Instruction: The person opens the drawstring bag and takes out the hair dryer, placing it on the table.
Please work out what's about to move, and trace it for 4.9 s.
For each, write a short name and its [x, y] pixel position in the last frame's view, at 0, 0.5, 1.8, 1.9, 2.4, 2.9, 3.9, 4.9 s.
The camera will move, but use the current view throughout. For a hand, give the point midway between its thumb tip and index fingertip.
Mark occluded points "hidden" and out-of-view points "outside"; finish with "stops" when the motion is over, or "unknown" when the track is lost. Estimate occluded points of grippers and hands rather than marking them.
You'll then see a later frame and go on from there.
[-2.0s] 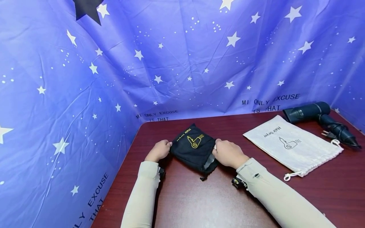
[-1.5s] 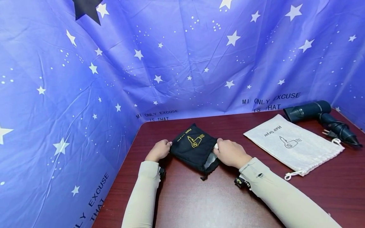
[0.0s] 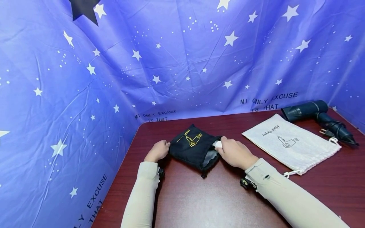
white hair dryer: [212, 153] [213, 153] [213, 153] [214, 153] [215, 153] [215, 152] [220, 149] [217, 147]

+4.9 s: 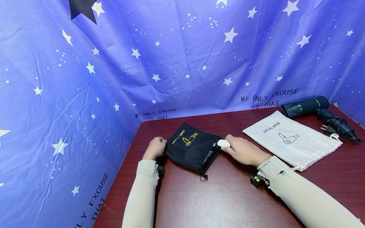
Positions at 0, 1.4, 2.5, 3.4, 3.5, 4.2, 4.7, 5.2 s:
black drawstring bag: [191, 147] [187, 145] [185, 144] stops
white hair dryer: [218, 144] [212, 143] [210, 142] stops
left hand: [170, 143] [164, 143] [162, 142] stops
right hand: [230, 147] [232, 146] [234, 144] [235, 144] stops

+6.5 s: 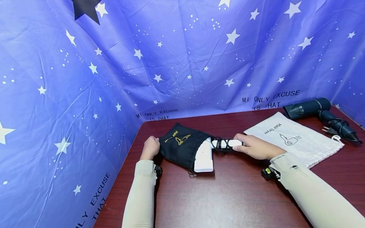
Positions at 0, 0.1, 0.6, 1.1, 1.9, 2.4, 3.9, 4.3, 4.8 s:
white hair dryer: [210, 147] [210, 147] [211, 146] [212, 144] [214, 139] [217, 135] [222, 126] [225, 123] [228, 120]
left hand: [162, 142] [161, 142] [160, 142] [158, 143] [158, 144] [159, 144] [165, 148] stops
right hand: [239, 147] [239, 147] [240, 147] [241, 145] [244, 141] [247, 139] [250, 135] [251, 134] [253, 133]

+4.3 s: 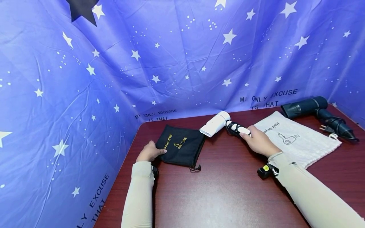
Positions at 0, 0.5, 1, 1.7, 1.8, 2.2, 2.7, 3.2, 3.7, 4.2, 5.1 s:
white hair dryer: [223, 123] [226, 119] [230, 117] stops
left hand: [165, 150] [164, 149] [165, 150] [165, 149] [165, 150] [165, 149] [165, 149] [165, 149] [166, 150] [162, 145] [172, 142]
right hand: [249, 134] [251, 132] [254, 131] [254, 130] [254, 130] [253, 128] [251, 130] [252, 128] [257, 126] [238, 131] [199, 143]

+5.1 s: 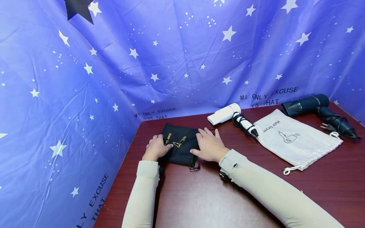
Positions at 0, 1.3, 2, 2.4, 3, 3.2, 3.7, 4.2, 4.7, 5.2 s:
black drawstring bag: [181, 145] [185, 146] [190, 148] [194, 149] [199, 151] [201, 151] [207, 152] [210, 153] [212, 153] [213, 154]
left hand: [172, 141] [177, 147] [182, 148] [186, 149] [191, 149] [193, 149] [198, 149] [202, 150] stops
right hand: [198, 142] [199, 153] [203, 157] [208, 159] [214, 162] [216, 162] [221, 163] [225, 165] stops

